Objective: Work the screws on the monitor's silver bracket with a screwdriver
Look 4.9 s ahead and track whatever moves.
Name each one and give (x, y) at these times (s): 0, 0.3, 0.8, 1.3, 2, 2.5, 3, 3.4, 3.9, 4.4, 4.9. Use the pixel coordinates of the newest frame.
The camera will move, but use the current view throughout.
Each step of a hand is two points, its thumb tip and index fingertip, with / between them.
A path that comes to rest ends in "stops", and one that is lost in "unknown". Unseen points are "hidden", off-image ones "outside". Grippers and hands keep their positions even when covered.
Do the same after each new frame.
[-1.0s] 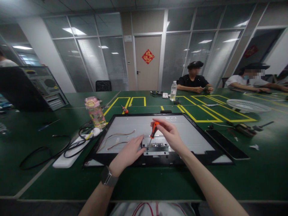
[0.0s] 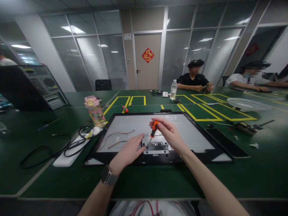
right hand: (158, 124)/(152, 119) (156, 127)/(153, 124) (156, 126)/(152, 120) (155, 127)/(153, 121) (156, 126)/(154, 125) (156, 126)/(154, 125) (156, 126)/(154, 126) (158, 124)/(154, 123) (158, 124)/(154, 122) (159, 123)/(154, 119) (159, 124)/(153, 122)

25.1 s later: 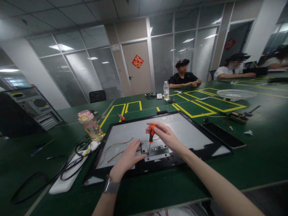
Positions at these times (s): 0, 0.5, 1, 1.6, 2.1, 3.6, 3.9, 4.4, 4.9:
orange and black screwdriver: (151, 138) (151, 139) (151, 140) (151, 138) (150, 138) (161, 131) (161, 131) (161, 133) (162, 134)
right hand: (154, 129)/(148, 125) (153, 130)/(147, 126) (152, 131)/(147, 125) (153, 128)/(148, 122) (151, 132)/(147, 124) (157, 126)/(156, 121) (157, 126)/(156, 121) (160, 127)/(156, 123) (162, 120)/(157, 120)

